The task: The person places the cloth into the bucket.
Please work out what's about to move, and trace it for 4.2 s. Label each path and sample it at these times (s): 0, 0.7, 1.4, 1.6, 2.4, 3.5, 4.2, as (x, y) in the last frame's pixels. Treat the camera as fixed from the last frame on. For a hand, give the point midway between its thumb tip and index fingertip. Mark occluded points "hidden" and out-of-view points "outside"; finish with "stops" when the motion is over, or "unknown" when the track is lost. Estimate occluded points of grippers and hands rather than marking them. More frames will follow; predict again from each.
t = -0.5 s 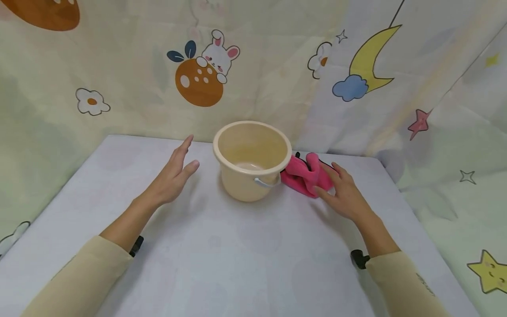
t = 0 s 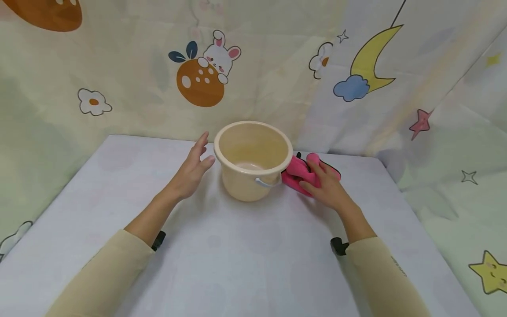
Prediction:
pink cloth with black trim: (306, 173) (307, 173) (308, 172) (313, 169) (326, 158) (319, 126) (289, 109)
left hand: (211, 144) (224, 144) stops
right hand: (307, 171) (309, 178) (319, 171) (322, 169) (334, 159) (324, 128) (294, 111)

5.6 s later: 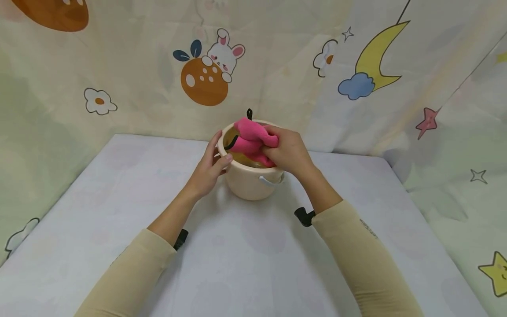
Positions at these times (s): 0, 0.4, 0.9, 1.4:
right hand: (262, 140) (261, 146) (265, 150) (258, 149)

